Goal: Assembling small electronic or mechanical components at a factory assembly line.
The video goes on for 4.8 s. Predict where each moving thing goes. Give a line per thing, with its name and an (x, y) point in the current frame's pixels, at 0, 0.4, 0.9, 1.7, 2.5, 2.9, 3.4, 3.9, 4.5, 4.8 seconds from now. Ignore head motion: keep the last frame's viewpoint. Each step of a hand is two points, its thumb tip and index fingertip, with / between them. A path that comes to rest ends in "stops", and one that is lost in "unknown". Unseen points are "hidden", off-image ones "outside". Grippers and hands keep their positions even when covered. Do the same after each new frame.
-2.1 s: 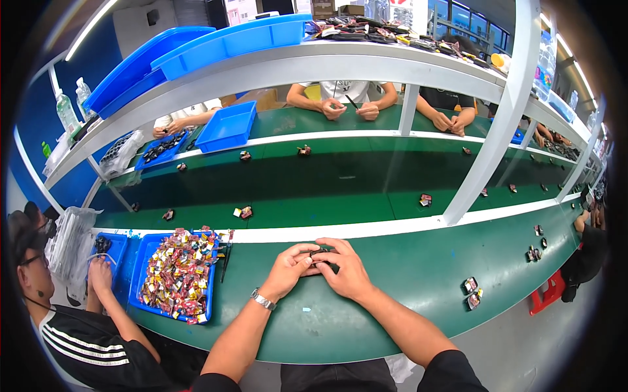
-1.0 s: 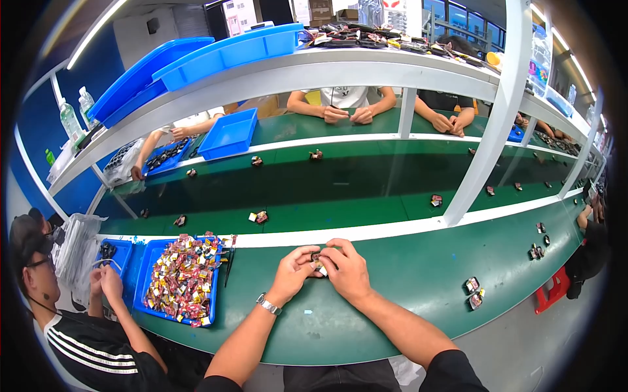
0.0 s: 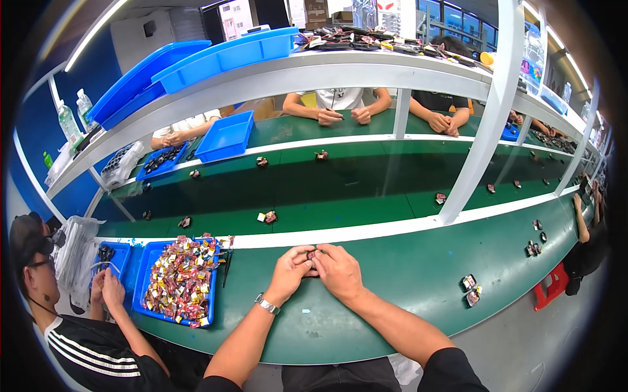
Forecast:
small black housing with circuit board and battery: (312, 258) (320, 248) (371, 204) stops
small black housing with circuit board and battery: (269, 217) (269, 217) (269, 217) (304, 259) (309, 262) (310, 260) (309, 260) (303, 260) stops
left hand: (311, 261)/(314, 248) (308, 255)/(310, 242) (277, 241)/(278, 238) (298, 253)/(305, 245) (307, 268)/(311, 252) (304, 262)/(308, 252) (301, 259)/(306, 251) stops
right hand: (318, 260)/(318, 253) (317, 256)/(318, 240) (291, 225)/(303, 201) (316, 266)/(306, 251) (315, 266)/(314, 263) (313, 268)/(312, 264) (309, 266)/(307, 260) (306, 267)/(303, 259) stops

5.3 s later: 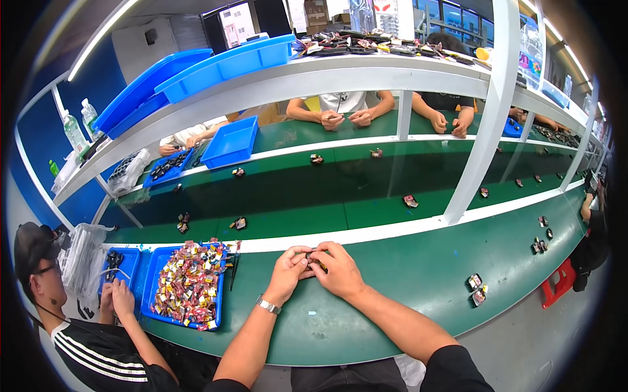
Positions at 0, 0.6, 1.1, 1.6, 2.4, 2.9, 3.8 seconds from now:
small black housing with circuit board and battery: (312, 261) (317, 264) (330, 237) (404, 203) stops
small black housing with circuit board and battery: (475, 281) (475, 281) (475, 281) (475, 281) (475, 281) (461, 276) (320, 259)
left hand: (306, 259)/(310, 250) (307, 257)/(309, 252) (297, 255)/(296, 247) (310, 252)/(311, 246) (300, 253)/(303, 250) (302, 253)/(305, 250) (315, 263)/(320, 251)
right hand: (315, 263)/(315, 256) (315, 262)/(315, 256) (328, 227)/(330, 224) (447, 243)/(451, 237) (463, 280)/(462, 273) (445, 283)/(446, 264) (326, 260)/(327, 250)

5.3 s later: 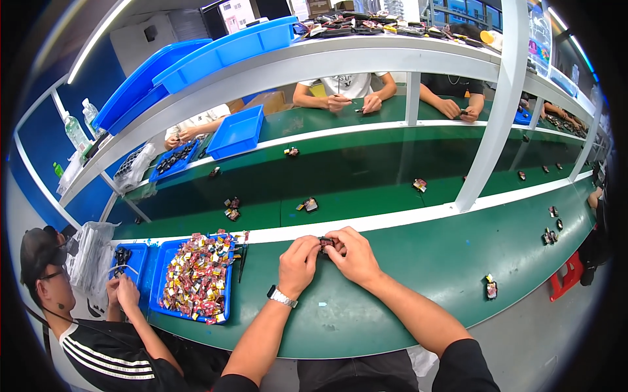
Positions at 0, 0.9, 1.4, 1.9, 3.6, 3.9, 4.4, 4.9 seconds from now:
right hand: (328, 248)/(328, 236) (326, 245)/(330, 236) (327, 247)/(328, 238) (329, 246)/(330, 242) (325, 256)/(327, 249) stops

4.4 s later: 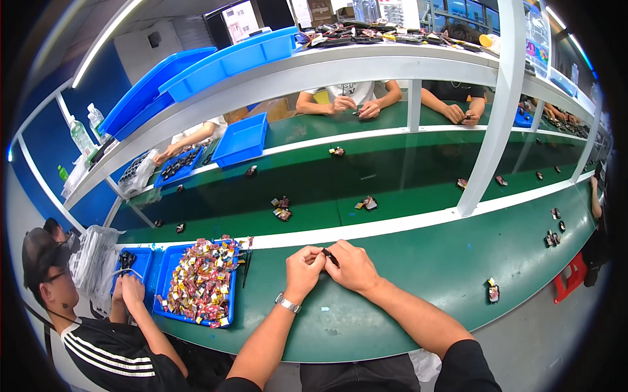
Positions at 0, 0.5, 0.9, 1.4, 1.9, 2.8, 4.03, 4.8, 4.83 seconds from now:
small black housing with circuit board and battery: (329, 255) (325, 255) (325, 254) (327, 255) (372, 233) (449, 189) stops
small black housing with circuit board and battery: (369, 203) (369, 203) (369, 203) (369, 203) (369, 203) (314, 272) (328, 269) (326, 264) (326, 264)
left hand: (322, 253)/(324, 251) (321, 253)/(323, 251) (322, 254)/(324, 249) (322, 252)/(324, 249) (319, 250)/(321, 243) (330, 258)/(335, 243) (333, 263)/(338, 251) (329, 259)/(335, 251) (329, 259)/(335, 250)
right hand: (328, 259)/(332, 255) (327, 256)/(330, 253) (328, 256)/(331, 252) (329, 256)/(331, 252) (413, 185)/(419, 183) (346, 265)/(340, 256) (341, 269)/(339, 265) (335, 266)/(333, 259) (335, 266)/(333, 259)

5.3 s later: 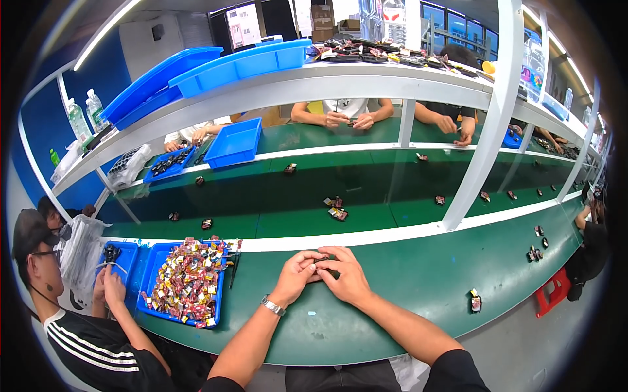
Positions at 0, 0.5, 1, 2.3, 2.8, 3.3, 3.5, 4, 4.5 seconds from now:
small black housing with circuit board and battery: (321, 264) (323, 263) (322, 265) (395, 205) (405, 194) stops
small black housing with circuit board and battery: (339, 214) (339, 214) (339, 214) (339, 214) (329, 231) (303, 255) (302, 253) (304, 251) (322, 247)
right hand: (322, 271)/(319, 263) (325, 270)/(321, 261) (324, 267)/(324, 260) (394, 210)/(399, 198) (355, 243)/(358, 218) (325, 266)/(325, 253) (327, 264)/(327, 256) (329, 266)/(327, 262) (325, 272)/(325, 267)

